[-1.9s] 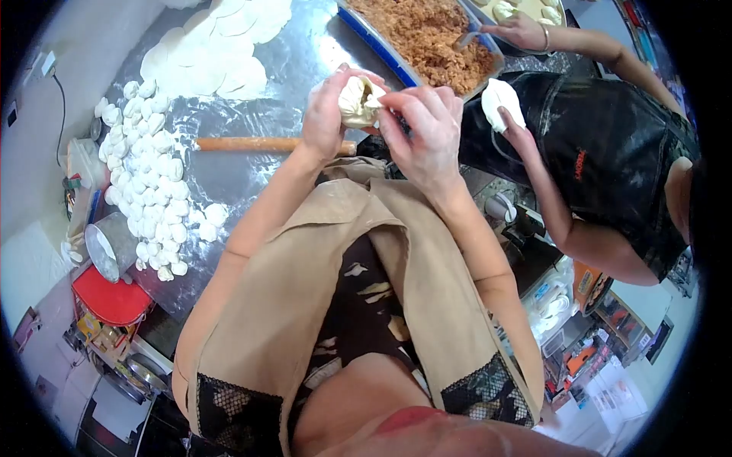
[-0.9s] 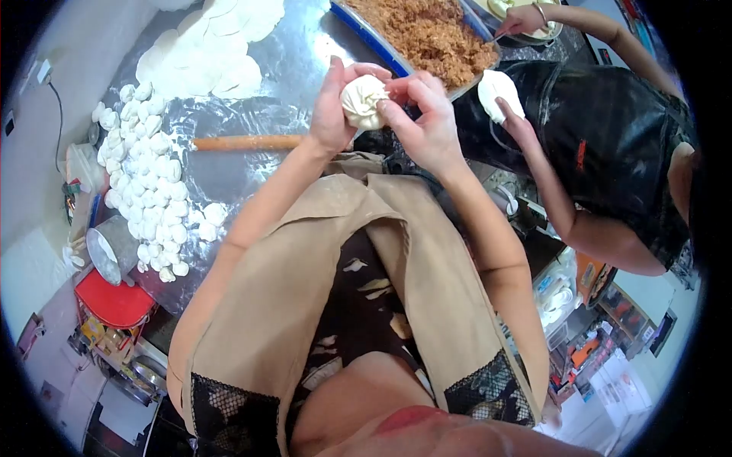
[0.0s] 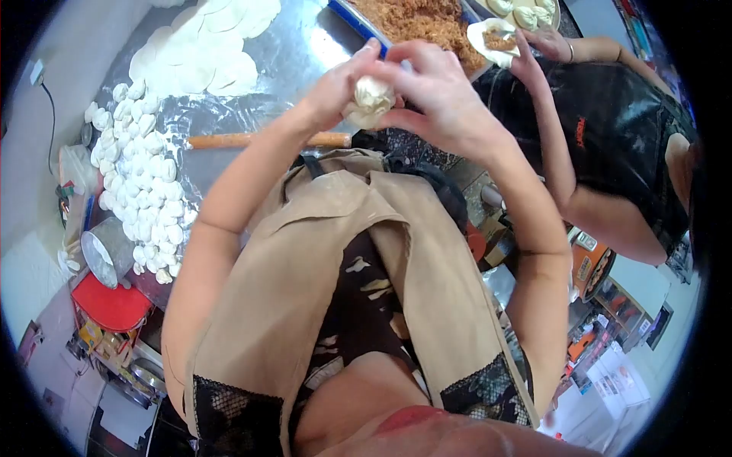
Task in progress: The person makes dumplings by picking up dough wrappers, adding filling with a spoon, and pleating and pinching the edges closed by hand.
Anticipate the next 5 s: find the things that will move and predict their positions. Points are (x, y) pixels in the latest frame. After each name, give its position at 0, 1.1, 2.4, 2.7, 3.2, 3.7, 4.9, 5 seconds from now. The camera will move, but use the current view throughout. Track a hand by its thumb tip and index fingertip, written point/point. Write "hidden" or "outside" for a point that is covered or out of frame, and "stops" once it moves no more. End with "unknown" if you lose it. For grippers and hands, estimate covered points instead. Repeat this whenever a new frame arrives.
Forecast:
pleated white dumpling: (371, 98) (368, 81) (312, 84) (306, 73) (318, 71) stops
dough wrapper with meat filling: hidden hidden hidden hidden (196, 64) (307, 50) (379, 73) (391, 64)
metal spoon: hidden hidden hidden (432, 100) (432, 100) (473, 68) (472, 97) (482, 95)
left hand: (367, 38)/(399, 78) (323, 36)/(383, 50) (279, 57)/(321, 52) (205, 70)/(191, 75) (196, 71)/(190, 64) (278, 52)/(288, 35) (366, 49)/(385, 49) (372, 36)/(397, 38)
right hand: (390, 113)/(376, 74) (386, 97)/(397, 87) (311, 92)/(294, 56) (301, 89)/(291, 59) (464, 128)/(456, 90) (469, 80)/(479, 71) (458, 83)/(449, 80) (471, 80)/(465, 76)

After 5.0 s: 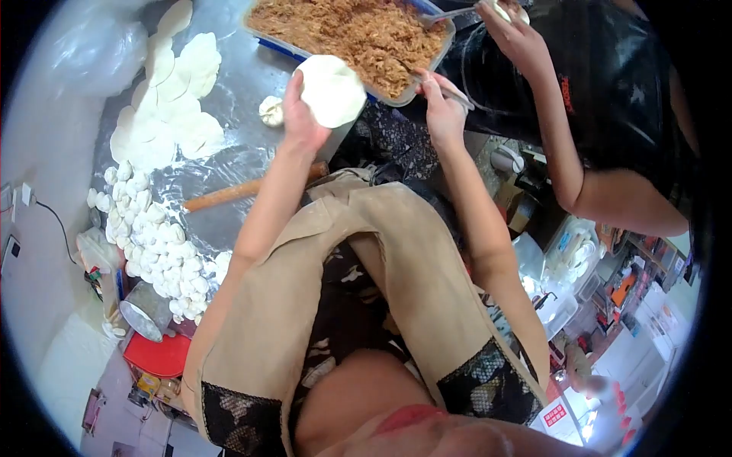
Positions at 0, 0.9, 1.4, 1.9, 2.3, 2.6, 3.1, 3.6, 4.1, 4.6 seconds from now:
dough wrapper with meat filling: (331, 91) (352, 85) (342, 91) (301, 92) (289, 117) (279, 114) (288, 119) (293, 124) (301, 131) (302, 136)
metal spoon: (440, 88) (378, 71) (429, 113) (384, 134) (253, 210) (253, 210) hidden hidden hidden hidden
left hand: (300, 71)/(330, 59) (300, 55)/(356, 50) (293, 59)/(343, 52) (289, 83)/(314, 74) (252, 101)/(280, 85) (244, 103)/(275, 87) (274, 106)/(285, 91) (287, 105)/(293, 91) (301, 107)/(310, 99) (305, 111)/(313, 102)
right hand: (422, 77)/(416, 73) (391, 104)/(386, 89) (416, 101)/(412, 92) (282, 236)/(251, 235) (221, 387)/(218, 392) (205, 353)/(182, 341) (319, 99)/(322, 94) (317, 93)/(322, 88) (325, 109)/(328, 97) (327, 116)/(332, 109)

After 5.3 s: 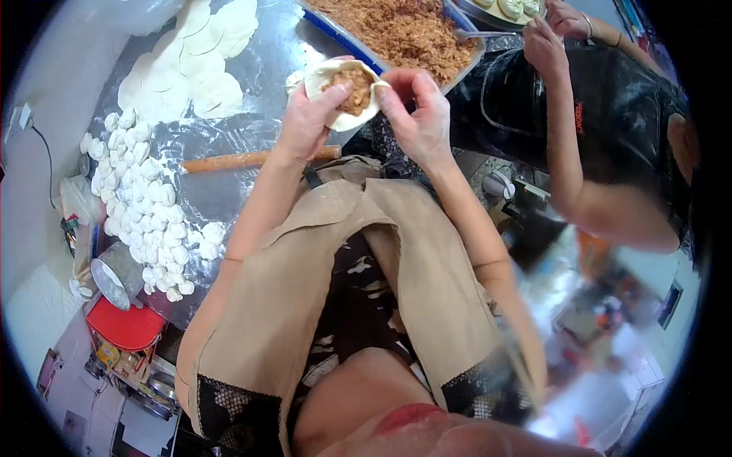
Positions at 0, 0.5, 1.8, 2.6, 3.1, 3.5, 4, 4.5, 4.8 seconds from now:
dough wrapper with meat filling: (345, 94) (346, 99) (358, 108) (362, 107) (360, 113) (362, 110) (361, 112) (345, 119) (339, 131)
left hand: (338, 79)/(348, 61) (357, 89)/(361, 75) (361, 93)/(370, 87) (360, 96)/(369, 81) (364, 96)/(377, 88) (351, 92)/(371, 76) (337, 71)/(374, 70) (332, 84)/(365, 97) (338, 86)/(364, 107)
right hand: (383, 89)/(386, 85) (380, 106)/(383, 97) (384, 102)/(389, 97) (378, 106)/(386, 93) (380, 115)/(380, 101) (379, 110)/(386, 103) (378, 112)/(384, 101) (360, 127)/(359, 113) (354, 143)/(350, 132)

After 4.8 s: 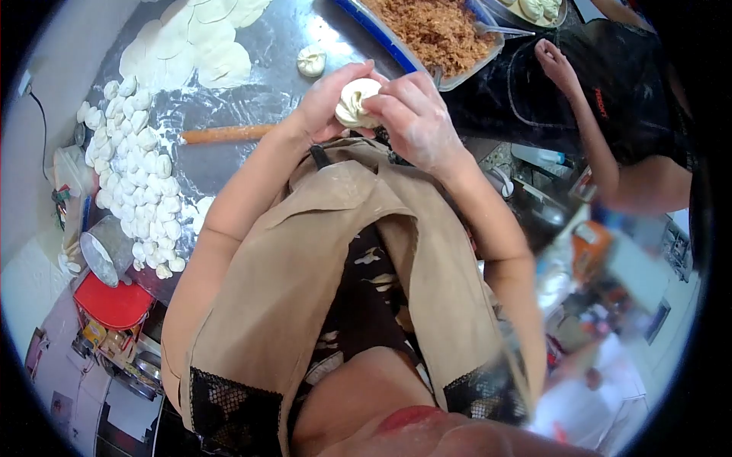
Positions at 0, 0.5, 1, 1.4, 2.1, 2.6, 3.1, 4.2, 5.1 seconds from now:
dough wrapper with meat filling: (358, 104) (364, 99) (369, 108) (357, 91) (335, 86) (353, 82) (344, 78) (314, 56) (314, 56)
dough wrapper with meat filling: hidden hidden hidden hidden hidden hidden hidden (232, 65) (373, 83)
metal spoon: hidden hidden hidden hidden hidden hidden hidden (441, 70) (453, 46)
left hand: (361, 59)/(386, 83) (338, 52)/(385, 74) (390, 54)/(417, 93) (328, 50)/(374, 70) (287, 52)/(345, 51) (316, 41)/(367, 51) (313, 38)/(363, 48) (218, 71)/(221, 62) (358, 69)/(386, 60)
right hand: (374, 117)/(372, 105) (382, 104)/(384, 91) (390, 114)/(386, 93) (382, 97)/(386, 82) (344, 90)/(354, 86) (365, 95)/(370, 85) (367, 94)/(359, 63) (431, 91)/(431, 69) (450, 62)/(453, 52)

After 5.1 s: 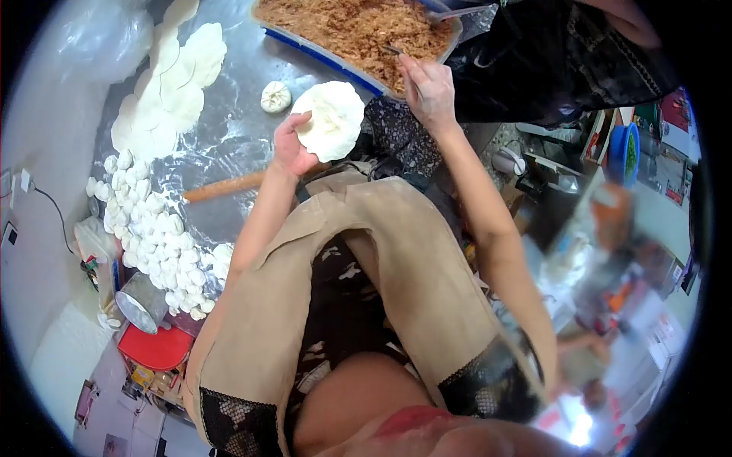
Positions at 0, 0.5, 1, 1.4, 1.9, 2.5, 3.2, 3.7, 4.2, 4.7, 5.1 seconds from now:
dough wrapper with meat filling: (328, 120) (345, 106) (350, 108) (353, 111) (352, 113) (345, 95) (338, 99) (366, 79) (364, 65) (317, 80) (323, 105)
metal spoon: (400, 55) (418, 78) (404, 77) (435, 74) (456, 81) (381, 93) (428, 72) (399, 82) (395, 67) (415, 62) (378, 59)
left hand: (308, 114)/(336, 91) (327, 86)/(350, 80) (331, 87)/(353, 83) (335, 88)/(357, 84) (334, 92)/(358, 88) (305, 74)/(346, 62) (301, 75)/(337, 69) (323, 58)/(364, 46) (323, 47)/(361, 34) (275, 71)/(311, 52) (289, 89)/(319, 79)
right hand: (402, 72)/(402, 62) (415, 74)/(409, 73) (394, 69)/(393, 67) (428, 70)/(423, 74) (445, 70)/(436, 73) (393, 124)/(390, 108) (425, 65)/(415, 64) (400, 123)/(403, 102) (394, 122)/(403, 92) (419, 89)/(422, 72) (382, 66)/(379, 56)

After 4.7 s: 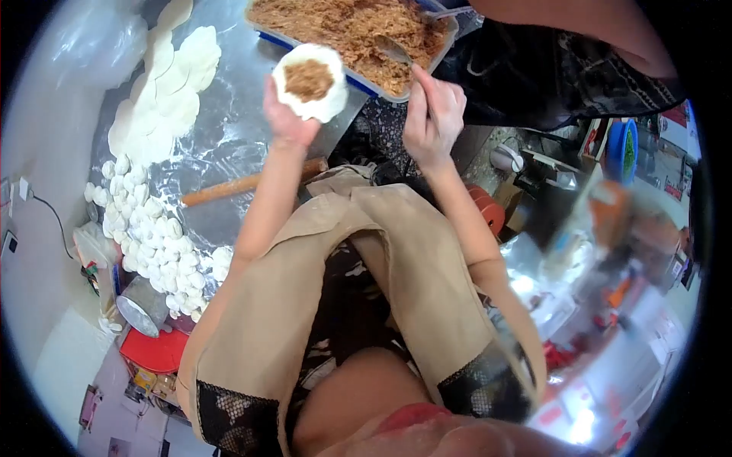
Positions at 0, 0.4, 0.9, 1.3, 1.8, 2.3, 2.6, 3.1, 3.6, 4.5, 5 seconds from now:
dough wrapper with meat filling: (310, 82) (317, 106) (327, 93) (340, 83) (289, 104) (198, 176) (178, 187) (180, 181) (176, 186) (178, 188) (170, 203)
metal spoon: (407, 62) (372, 59) (423, 67) (366, 91) (390, 82) hidden hidden hidden hidden hidden hidden
small stack of round dough wrappers: (200, 56) (200, 56) (200, 56) (200, 56) (200, 56) (200, 56) (190, 67) (187, 42) (173, 33) stops
flat round dough wrappers: hidden hidden hidden (179, 111) (179, 111) (179, 111) (179, 111) (179, 111) (177, 110) (219, 54) (219, 54)
flat round dough wrapper: hidden hidden hidden hidden hidden hidden hidden (141, 94) (141, 94) (141, 94) (154, 85)
left hand: (268, 74)/(304, 54) (283, 91)/(313, 81) (292, 76)/(325, 66) (298, 64)/(340, 49) (247, 95)/(278, 72) (173, 187)/(183, 160) (159, 200)/(165, 176) (162, 193)/(169, 169) (160, 198)/(164, 174) (164, 199)/(167, 178) (157, 217)/(159, 196)
right hand: (412, 89)/(415, 72) (375, 66)/(372, 56) (432, 62)/(418, 59) (375, 127)/(372, 111) (405, 94)/(387, 78) (198, 47)/(228, 21) (178, 51)/(210, 33) (199, 26)/(213, 1) (163, 89)/(178, 81) (153, 95)/(161, 90) (157, 94)/(166, 80)

